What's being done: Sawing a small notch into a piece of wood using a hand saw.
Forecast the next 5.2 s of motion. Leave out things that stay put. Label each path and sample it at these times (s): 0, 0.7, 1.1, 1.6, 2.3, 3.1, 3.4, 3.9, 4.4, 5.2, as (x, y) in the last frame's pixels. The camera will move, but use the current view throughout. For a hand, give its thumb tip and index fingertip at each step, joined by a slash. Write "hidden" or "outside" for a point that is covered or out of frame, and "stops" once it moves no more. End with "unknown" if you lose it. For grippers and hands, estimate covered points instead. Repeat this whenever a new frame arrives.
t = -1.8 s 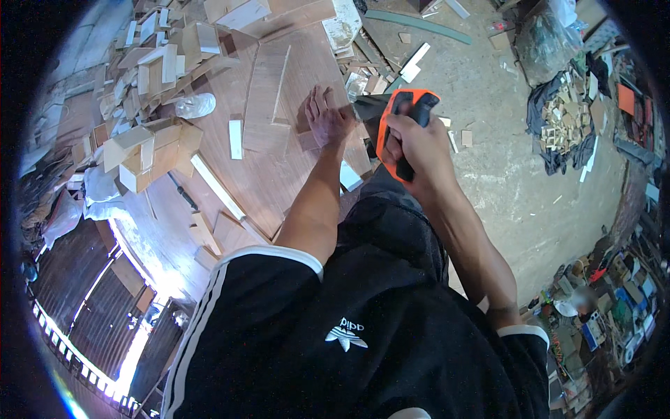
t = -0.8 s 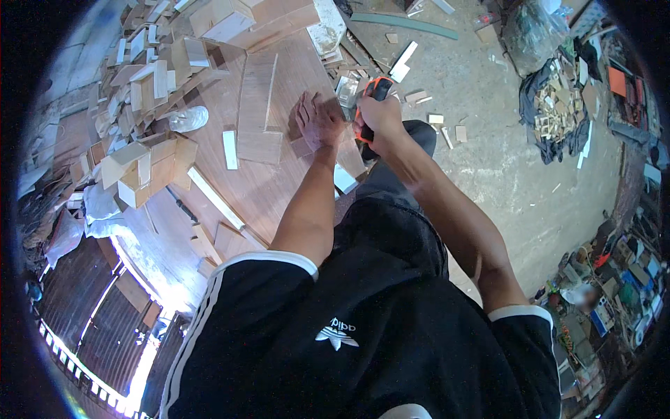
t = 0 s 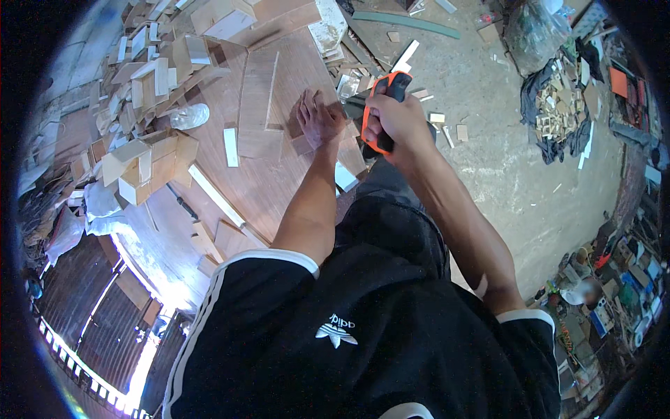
hand saw with orange and black handle: (370, 108) (378, 96) (400, 111) (400, 135) (416, 137) (426, 138) (441, 123) (431, 108) (413, 93) (418, 97)
wood strip with one white marked face: (330, 135) (335, 133) (337, 131) (335, 131) (335, 128) (342, 115) (356, 121) (366, 125) (357, 119) (370, 115)
left hand: (332, 107)/(321, 91) (332, 104)/(322, 90) (333, 106)/(322, 89) (332, 104)/(319, 88) (343, 132)/(329, 109) (338, 120)/(346, 121) (361, 131)/(361, 122) (373, 142)/(374, 139) (311, 101)/(301, 96) (318, 100)/(311, 87)
right hand: (369, 100)/(376, 99) (378, 91)/(388, 91) (406, 122)/(415, 125) (402, 172)/(412, 171) (416, 182)/(420, 173) (418, 176)/(426, 172) (422, 151)/(432, 145) (412, 119)/(423, 117) (394, 104)/(406, 101) (401, 100)/(411, 101)

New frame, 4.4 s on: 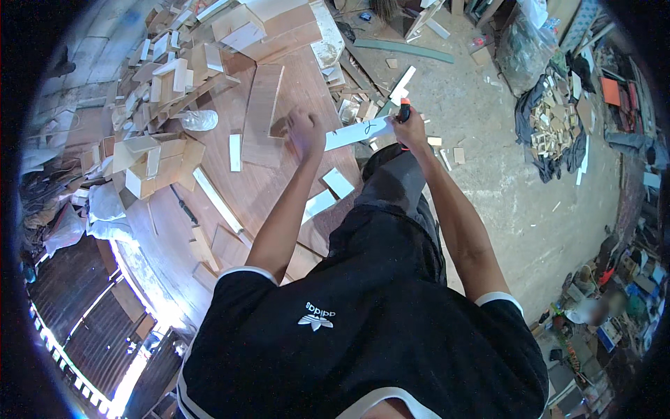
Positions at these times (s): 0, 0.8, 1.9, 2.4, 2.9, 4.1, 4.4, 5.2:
hand saw with orange and black handle: (404, 108) (409, 111) (385, 109) (363, 116) (360, 97) (344, 91) (339, 82) (364, 90)
wood strip with one white marked face: (352, 133) (364, 129) (367, 126) (373, 124) (351, 133) (367, 128) (370, 126) (373, 124)
left hand: (310, 114)/(300, 110) (316, 115)/(310, 102) (323, 105)/(316, 100) (328, 109)/(316, 103) (329, 109)/(314, 101) (339, 109)/(315, 102) (336, 108)/(314, 102) (329, 114)/(317, 99)
right hand: (387, 118)/(399, 116) (393, 114)/(403, 116) (393, 136)/(396, 135) (362, 144)/(369, 142) (346, 103)/(354, 104) (332, 86)/(335, 83) (321, 79)/(326, 76) (348, 85)/(354, 84)

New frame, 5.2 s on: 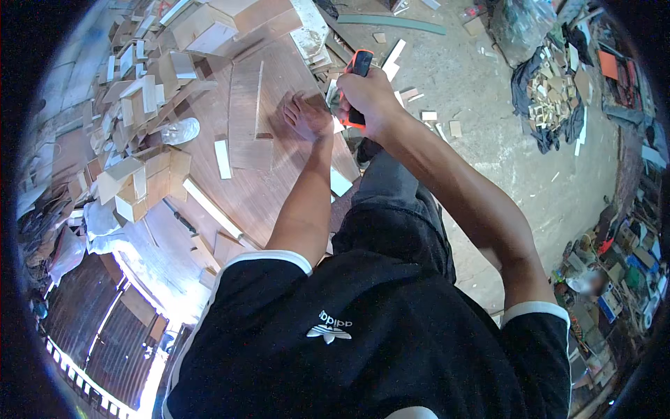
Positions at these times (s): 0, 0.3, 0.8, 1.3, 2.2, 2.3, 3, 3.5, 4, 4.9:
hand saw with orange and black handle: (351, 89) (334, 99) (344, 88) (327, 89) (341, 97) (338, 96) (345, 88) (343, 96) (344, 103) (350, 93)
right hand: (331, 85)/(339, 83) (316, 95)/(321, 91) (321, 83)/(327, 78) (315, 84)/(323, 78) (325, 89)/(332, 86) (323, 89)/(329, 85) (330, 79)/(337, 76) (325, 92)/(334, 84) (333, 94)/(341, 96) (337, 85)/(343, 84)

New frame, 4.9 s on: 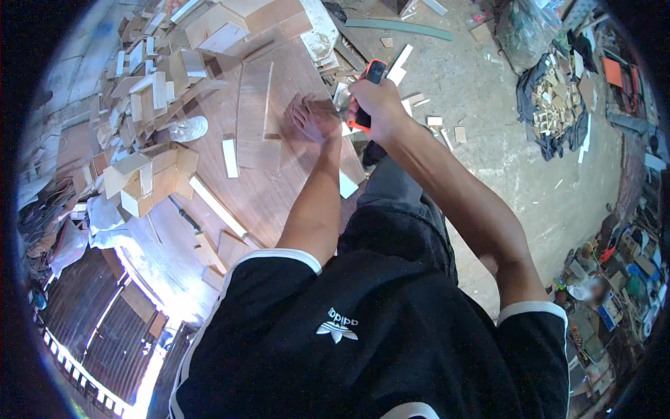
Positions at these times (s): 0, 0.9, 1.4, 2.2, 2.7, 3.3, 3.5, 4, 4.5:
hand saw with orange and black handle: (360, 97) (362, 87) (402, 88) (412, 114) (415, 104) (414, 124) (416, 124) (408, 117) (376, 127)
wood strip with one white marked face: (370, 117) (366, 119) (368, 119) (365, 114) (366, 123) (366, 126) (365, 126) (339, 112) (325, 155)
left hand: (325, 104)/(311, 95) (317, 101)/(308, 97) (322, 102)/(311, 96) (313, 104)/(308, 98) (334, 138)/(325, 124) (325, 131)/(324, 126) (324, 129)/(324, 124) (335, 133)/(323, 125) (345, 152)/(345, 140)
right hand: (348, 88)/(354, 88) (370, 64)/(379, 68) (399, 106)/(406, 107) (396, 109)/(405, 115) (398, 115)/(406, 113) (402, 123)/(412, 126) (403, 121)/(413, 126) (382, 125)/(397, 124) (365, 143)/(376, 140)

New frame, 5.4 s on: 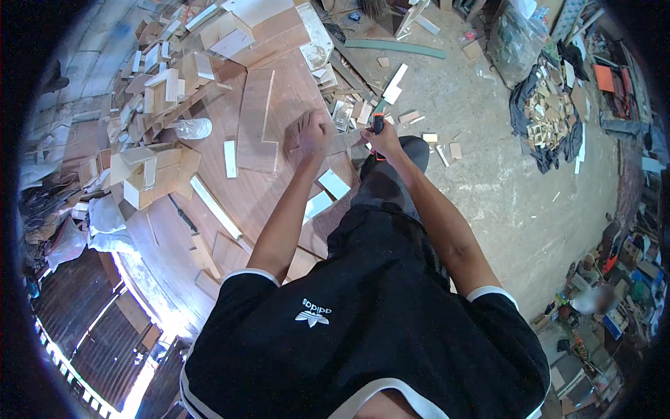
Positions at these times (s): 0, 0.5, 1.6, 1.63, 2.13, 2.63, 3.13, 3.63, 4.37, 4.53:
hand saw with orange and black handle: (377, 124) (391, 116) (340, 94) (339, 90) (342, 103) (353, 98) (363, 102) (345, 102) stops
right hand: (360, 132)/(369, 127) (386, 136)/(393, 134) (326, 93)/(330, 96) (326, 90)/(329, 95) (332, 102)/(333, 100) (338, 98)/(344, 97) (349, 99)/(355, 101) (328, 100)/(335, 100) (336, 101)/(337, 103) (331, 106)/(334, 108)

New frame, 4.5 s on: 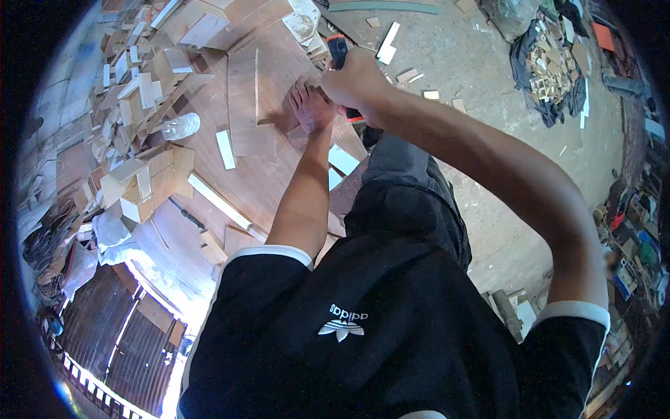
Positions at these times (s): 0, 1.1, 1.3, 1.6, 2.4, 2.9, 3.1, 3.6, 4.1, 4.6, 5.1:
hand saw with orange and black handle: (340, 76) (349, 78) (349, 76) (344, 77) (358, 85) (357, 91) (365, 92) (389, 121) (369, 107) (325, 65) (328, 70)
right hand: (326, 79)/(329, 82) (333, 78)/(336, 71) (334, 75)/(338, 75) (331, 77)/(333, 75) (348, 77)/(353, 78) (348, 91)/(358, 92) (374, 105)/(383, 97) (407, 171)/(407, 156) (384, 146)/(383, 132) (311, 74)/(318, 80) (313, 77)/(322, 82)

